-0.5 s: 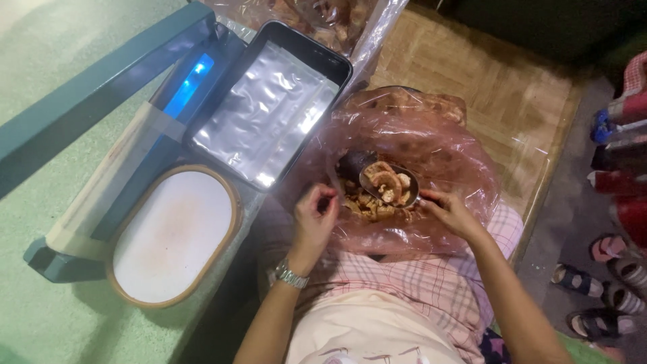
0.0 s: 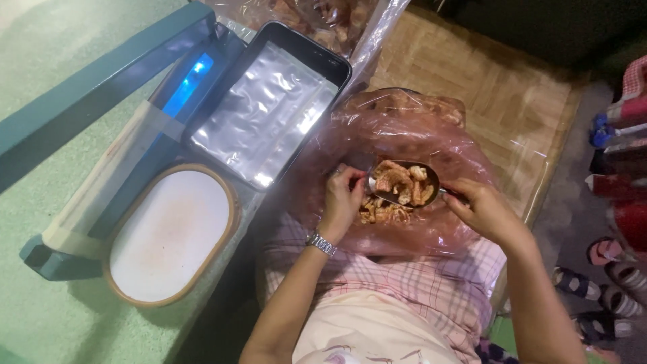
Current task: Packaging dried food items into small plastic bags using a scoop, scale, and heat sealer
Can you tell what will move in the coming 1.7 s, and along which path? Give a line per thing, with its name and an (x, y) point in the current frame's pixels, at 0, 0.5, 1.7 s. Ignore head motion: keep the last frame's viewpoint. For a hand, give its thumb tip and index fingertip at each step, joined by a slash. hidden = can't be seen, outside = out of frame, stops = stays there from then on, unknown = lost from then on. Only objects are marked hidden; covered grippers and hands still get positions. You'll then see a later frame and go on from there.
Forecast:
small clear plastic bag: (364, 188) (371, 196) (379, 200)
right hand: (448, 205)/(441, 192) (451, 211)/(442, 198) (438, 191)/(447, 202)

